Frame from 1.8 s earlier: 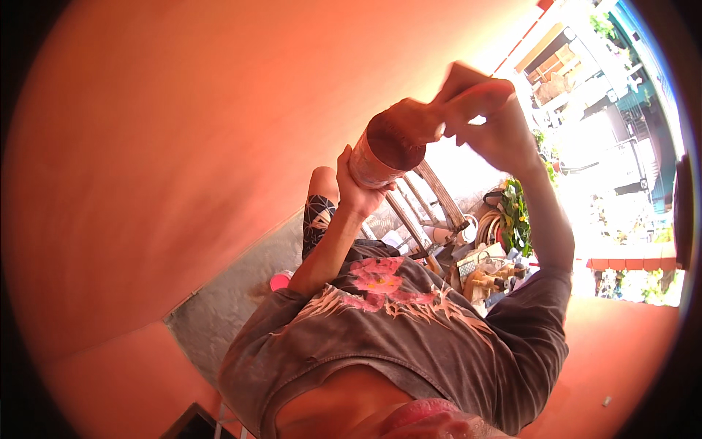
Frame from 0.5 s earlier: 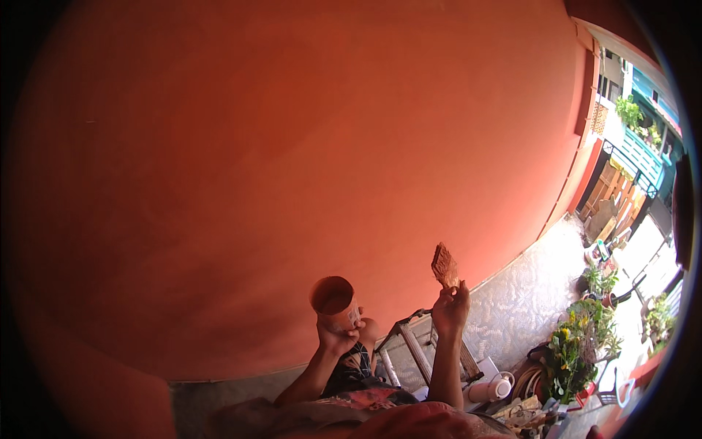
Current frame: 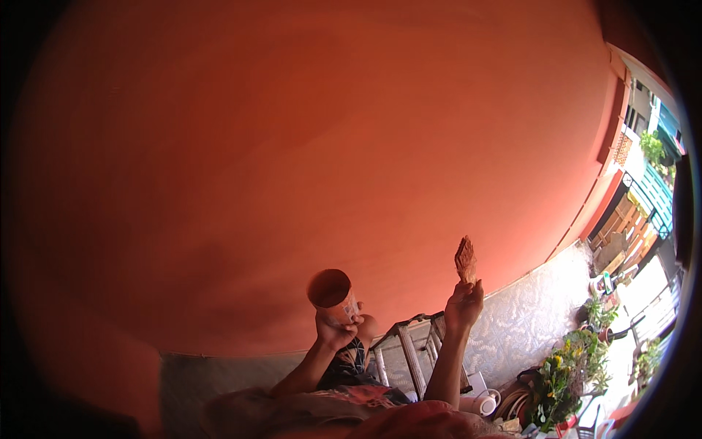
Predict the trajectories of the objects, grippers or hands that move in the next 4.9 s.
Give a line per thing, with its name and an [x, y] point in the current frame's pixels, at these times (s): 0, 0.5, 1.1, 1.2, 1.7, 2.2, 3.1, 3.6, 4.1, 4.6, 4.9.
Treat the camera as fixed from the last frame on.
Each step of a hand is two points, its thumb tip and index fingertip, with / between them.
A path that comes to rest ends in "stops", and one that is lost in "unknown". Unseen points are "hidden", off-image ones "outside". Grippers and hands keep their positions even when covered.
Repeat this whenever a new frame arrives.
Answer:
orange paint cup: [333, 297] [303, 295] [302, 279] [300, 281] [304, 279] [308, 284] [310, 282] [312, 282] [304, 283] stops
wide flat paintbrush: [467, 267] [454, 119] [452, 31] [475, 36] [241, 44] [398, 13] [436, 29] [436, 39] [347, 87] [497, 59] [332, 115]
left hand: [325, 300]/[351, 295] [295, 300]/[321, 291] [292, 287]/[317, 279] [292, 288]/[316, 278] [299, 285]/[321, 276] [299, 291]/[323, 282] [299, 288]/[327, 284] [309, 288]/[328, 278] [303, 288]/[322, 279] stops
right hand: [476, 282]/[469, 277] [484, 138]/[477, 134] [451, 25]/[451, 28] [476, 29]/[478, 34] [256, 50]/[255, 50] [382, 12]/[388, 15] [431, 29]/[429, 26] [449, 32]/[447, 34] [361, 89]/[357, 84] [486, 56]/[488, 54] [349, 112]/[348, 107]

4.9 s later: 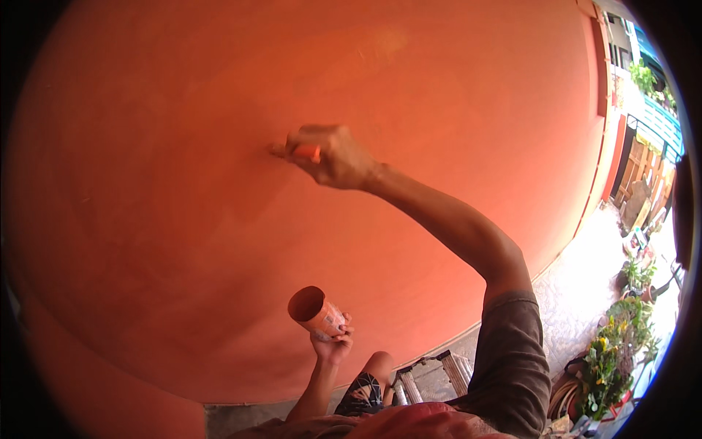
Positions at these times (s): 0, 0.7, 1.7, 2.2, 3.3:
orange paint cup: [316, 313] [315, 315] [322, 317] [323, 315] [328, 321]
wide flat paintbrush: [292, 151] [303, 161] [427, 19] [321, 84] [442, 55]
right hand: [308, 144]/[306, 139] [311, 159]/[307, 153] [415, 19]/[414, 20] [327, 78]/[336, 81] [441, 60]/[439, 60]

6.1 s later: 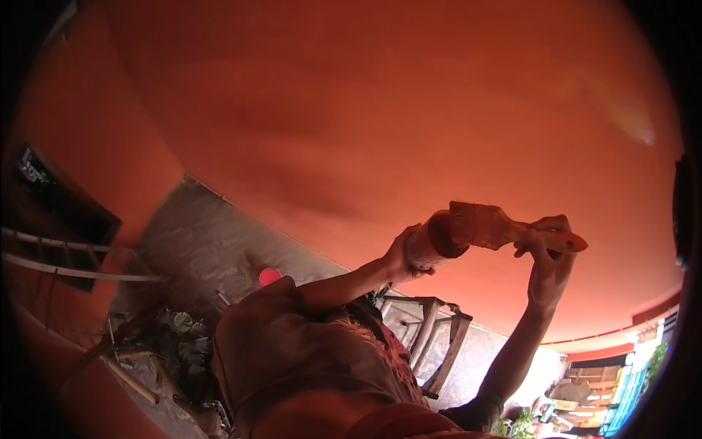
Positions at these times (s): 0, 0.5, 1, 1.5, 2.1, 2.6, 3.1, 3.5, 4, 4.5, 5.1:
orange paint cup: [435, 240] [412, 239] [408, 245] [416, 247] [418, 253] [421, 252] [428, 263] [430, 252] [423, 250] [429, 228] [427, 219]
wide flat paintbrush: [503, 229] [464, 219] [430, 230] [439, 233] [443, 234] [460, 246] [472, 250] [471, 235] [491, 239] [477, 235] [468, 225]
left hand: [415, 224]/[439, 242] [394, 220]/[422, 234] [390, 218]/[422, 231] [394, 222]/[425, 242] [403, 225]/[430, 246] [406, 230]/[431, 248] [408, 234]/[433, 251] [407, 229]/[432, 247] [406, 226]/[429, 241] [412, 209]/[438, 229] [413, 206]/[438, 225]
right hand: [530, 230]/[530, 232] [471, 211]/[477, 211] [418, 233]/[427, 217] [431, 234]/[441, 229] [438, 237]/[440, 219] [456, 258]/[458, 255] [470, 261]/[474, 255] [464, 231]/[472, 230] [504, 233]/[507, 240] [506, 244]/[503, 244] [487, 236]/[485, 234]

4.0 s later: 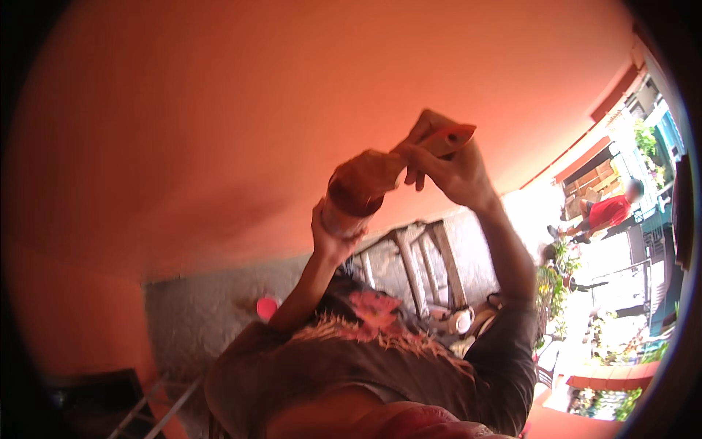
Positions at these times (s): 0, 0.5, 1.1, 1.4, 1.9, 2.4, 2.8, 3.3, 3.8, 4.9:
orange paint cup: [350, 205] [341, 182] [336, 174] [337, 170] [342, 153] [316, 158] [312, 169] [318, 170] [314, 172] [322, 170]
wide flat paintbrush: [393, 165] [387, 159] [374, 153] [376, 147] [447, 90] [436, 3] [527, 48] [437, 11] [441, 7] [515, 30]
left hand: [319, 197]/[350, 193] [314, 178]/[351, 176] [315, 173]/[349, 171] [318, 171]/[352, 170] [334, 159]/[362, 158] [311, 167]/[335, 159] [304, 174]/[332, 168] [312, 176]/[336, 170] [309, 181]/[332, 174] [314, 178]/[338, 172]
right hand: [402, 149]/[411, 153] [421, 146]/[418, 149] [400, 151]/[396, 150] [400, 150]/[395, 148] [462, 103]/[457, 93] [451, 7]/[446, 3] [520, 42]/[522, 38] [440, 12]/[438, 5] [446, 15]/[444, 2] [515, 29]/[510, 23]

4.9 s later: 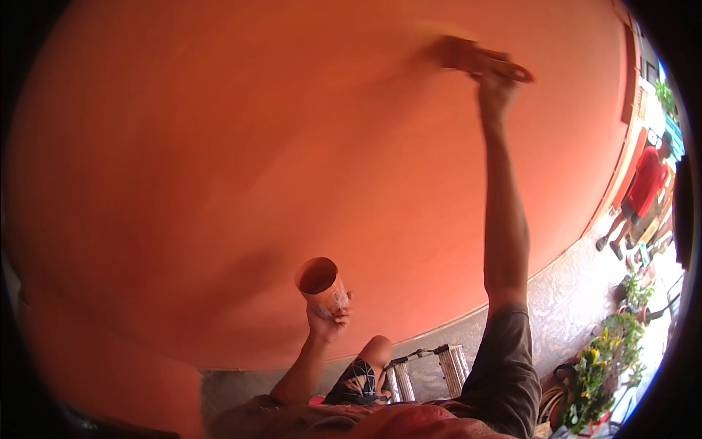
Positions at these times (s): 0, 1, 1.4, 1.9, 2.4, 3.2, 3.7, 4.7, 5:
orange paint cup: [322, 285] [298, 302] [297, 306] [294, 303] [291, 308] [295, 307] [278, 313] [268, 312] [272, 313]
wide flat paintbrush: [478, 59] [427, 104] [392, 124] [325, 181] [461, 49] [341, 72] [469, 44] [274, 127] [340, 75]
left hand: [316, 293]/[340, 286] [290, 305]/[316, 297] [289, 309]/[317, 300] [290, 311]/[311, 299] [283, 315]/[307, 305] [283, 314]/[310, 306] [272, 318]/[293, 309] stops
right hand: [477, 58]/[469, 54] [428, 112]/[423, 96] [404, 127]/[399, 125] [336, 188]/[323, 168] [449, 55]/[437, 40] [341, 83]/[329, 65] [450, 36]/[449, 35] [271, 134]/[266, 127] [335, 76]/[327, 73]

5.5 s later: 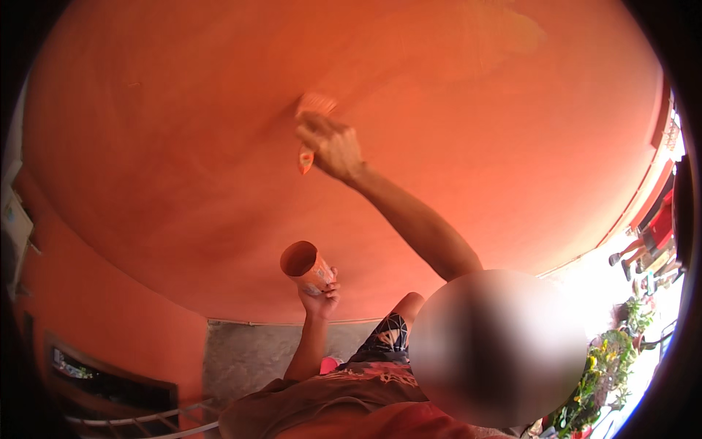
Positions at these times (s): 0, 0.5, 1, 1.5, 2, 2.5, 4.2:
orange paint cup: [307, 268] [313, 271] [320, 264] [315, 270] [311, 270] [312, 257] [376, 253]
wide flat paintbrush: [311, 123] [503, 72] [391, 92] [373, 119] [539, 117] [408, 113] [460, 194]
left hand: [303, 275]/[325, 263] [303, 276]/[329, 267] [308, 275]/[330, 264] [307, 277]/[329, 266] [300, 275]/[326, 266] [307, 266]/[329, 255] [367, 257]/[396, 255]
right hand: [307, 139]/[306, 127] [488, 64]/[480, 59] [388, 102]/[384, 99] [373, 130]/[369, 112] [534, 111]/[529, 107] [414, 119]/[411, 116] [468, 190]/[469, 184]

